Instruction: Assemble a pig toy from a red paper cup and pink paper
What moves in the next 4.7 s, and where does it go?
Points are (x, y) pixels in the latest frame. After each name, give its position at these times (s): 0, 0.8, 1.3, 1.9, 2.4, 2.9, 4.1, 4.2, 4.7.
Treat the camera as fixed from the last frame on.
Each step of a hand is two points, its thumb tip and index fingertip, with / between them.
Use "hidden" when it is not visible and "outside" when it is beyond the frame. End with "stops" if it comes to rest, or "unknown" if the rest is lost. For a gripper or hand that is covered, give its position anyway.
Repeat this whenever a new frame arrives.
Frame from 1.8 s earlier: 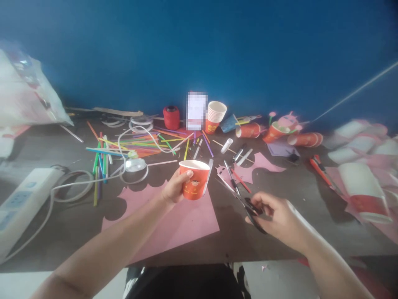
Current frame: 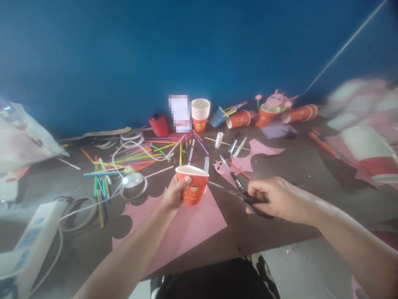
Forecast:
red paper cup: (192, 185) (192, 168) (192, 169) (194, 171) (193, 171) (192, 170) (193, 169) (193, 169) (190, 167)
black-handled scissors: (243, 195) (234, 195) (225, 189) (222, 187) (222, 186) (222, 187) (224, 187) (223, 187) (231, 156)
left hand: (191, 178)/(200, 174) (187, 173)/(192, 167) (189, 172)/(195, 171) (193, 174)/(199, 175) (192, 174)/(198, 173) (193, 174)/(197, 172) (192, 172)/(195, 169) (191, 172)/(195, 169) (181, 166)/(196, 167)
right hand: (248, 207)/(261, 205) (231, 205)/(241, 204) (221, 199)/(225, 194) (219, 196)/(225, 192) (219, 196)/(225, 192) (217, 194)/(226, 193) (219, 196)/(226, 192) (220, 198)/(225, 193) (222, 168)/(226, 160)

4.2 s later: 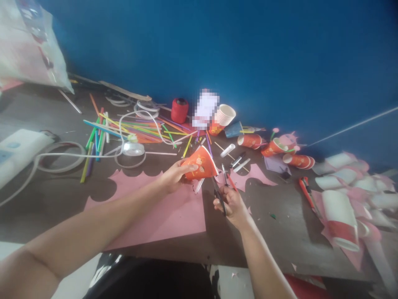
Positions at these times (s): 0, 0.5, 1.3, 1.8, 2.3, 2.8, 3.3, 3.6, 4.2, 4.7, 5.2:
red paper cup: (200, 164) (198, 161) (203, 170) (202, 170) (199, 171) stops
black-handled scissors: (218, 194) (241, 169) (230, 160) (229, 161) (226, 161) (230, 161) (229, 164) stops
left hand: (198, 166)/(200, 165) (191, 156)/(202, 164) (197, 163)/(204, 160) (205, 172)/(203, 160) (205, 173)/(202, 161) (207, 175)/(204, 162) (208, 174)/(204, 162) (206, 172)/(201, 161) (207, 172)/(201, 162) (203, 171)/(198, 161) (202, 175)/(200, 157)
right hand: (212, 202)/(217, 199) (230, 175)/(233, 170) (216, 170)/(223, 163) (214, 172)/(223, 166) (210, 172)/(221, 167) (213, 173)/(221, 168) (212, 173)/(221, 169) (213, 172)/(221, 169) (212, 173)/(221, 170) (213, 174)/(221, 171) (215, 170)/(225, 170)

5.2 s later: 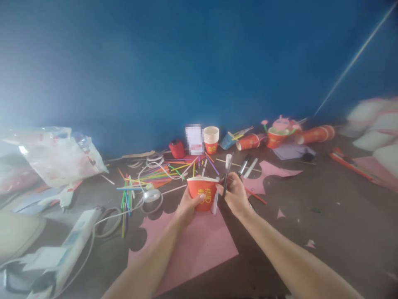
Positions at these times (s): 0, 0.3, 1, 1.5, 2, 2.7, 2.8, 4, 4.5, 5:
red paper cup: (203, 194) (207, 185) (199, 181) (196, 179) (196, 178) (196, 182) (197, 182) (184, 177) (189, 178) (187, 179)
black-handled scissors: (226, 176) (236, 171) (226, 174) (223, 177) (221, 178) (217, 183) (218, 184) (205, 199) (207, 197) (204, 197)
left hand: (205, 195)/(202, 179) (212, 200)/(208, 184) (202, 187)/(203, 176) (201, 185)/(199, 175) (198, 185)/(197, 175) (203, 189)/(201, 183) (204, 191)/(201, 183) (191, 183)/(188, 186) (196, 186)/(193, 189) (195, 186)/(192, 191)
right hand: (216, 186)/(225, 182) (223, 179)/(230, 177) (215, 182)/(224, 180) (213, 183)/(221, 180) (212, 185)/(220, 182) (210, 190)/(219, 186) (210, 192)/(219, 186) (202, 209)/(207, 200) (201, 204)/(208, 202) (200, 204)/(212, 204)

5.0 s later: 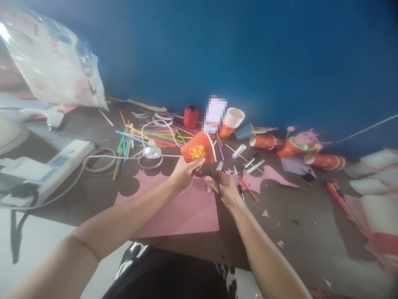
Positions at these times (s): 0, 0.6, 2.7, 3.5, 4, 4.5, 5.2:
red paper cup: (199, 149) (196, 149) (202, 156) (214, 178) (193, 152) (200, 161) (207, 180)
black-handled scissors: (213, 173) (212, 173) hidden (287, 206) stops
translucent white straw: (219, 168) (219, 168) (219, 168) (219, 168) (219, 168) (215, 176) (253, 172)
left hand: (204, 160)/(199, 163) (202, 159)/(197, 163) (194, 164)/(205, 166) (215, 203)/(222, 170) (188, 153)/(201, 149) (200, 168)/(207, 152) (204, 184)/(217, 170)

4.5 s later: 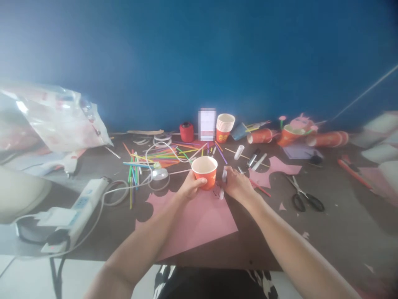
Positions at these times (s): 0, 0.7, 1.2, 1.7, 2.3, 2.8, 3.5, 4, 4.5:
red paper cup: (205, 173) (215, 188) (223, 189) (227, 184) (207, 170) (204, 171) (191, 167) stops
black-handled scissors: (303, 195) (303, 195) (303, 195) (303, 195) (303, 195) (300, 194) (217, 216) (212, 207) (209, 206)
translucent white straw: (223, 182) (255, 170) (240, 168) (240, 162) (229, 174) (230, 179) stops
left hand: (205, 180)/(209, 162) (213, 194)/(222, 177) (219, 196)/(225, 176) (227, 205)/(222, 167) (216, 176)/(205, 157) (198, 168)/(207, 162) (184, 160)/(193, 159) (184, 162)/(193, 161) (189, 162)/(194, 162)
right hand: (221, 180)/(226, 171) (249, 177)/(249, 179) (242, 163)/(240, 165) (240, 162)/(238, 163) (230, 168)/(230, 169) (303, 198)/(312, 198) (217, 223)/(218, 228) (211, 210)/(216, 217) (210, 210)/(215, 218)

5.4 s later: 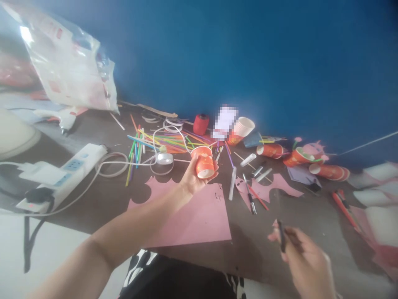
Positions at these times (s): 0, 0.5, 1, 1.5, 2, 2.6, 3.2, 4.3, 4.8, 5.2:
red paper cup: (203, 163) (221, 173) (225, 175) (231, 181) (235, 185) (241, 178) stops
black-handled scissors: (280, 227) (308, 217) (303, 217) (298, 216) stops
translucent white straw: (233, 184) (233, 184) (233, 184) (235, 181) (269, 174) (275, 177) (259, 162) (227, 161) (233, 157) (236, 161)
left hand: (200, 155)/(211, 158) (222, 176)/(225, 166) (226, 184)/(227, 164) (231, 194)/(232, 168) (230, 196)/(239, 173) (242, 188)/(247, 166) (247, 176)/(245, 171) (241, 168)/(236, 166) (244, 168)/(238, 168) (244, 175)/(245, 175)
right hand: (276, 231)/(277, 230) (307, 222)/(311, 225) (278, 190)/(279, 188) (236, 175)/(238, 165) (272, 172)/(270, 169) (271, 179)/(272, 173) (263, 167)/(259, 158) (245, 176)/(244, 163) (241, 177)/(239, 176) (243, 176)/(239, 173)

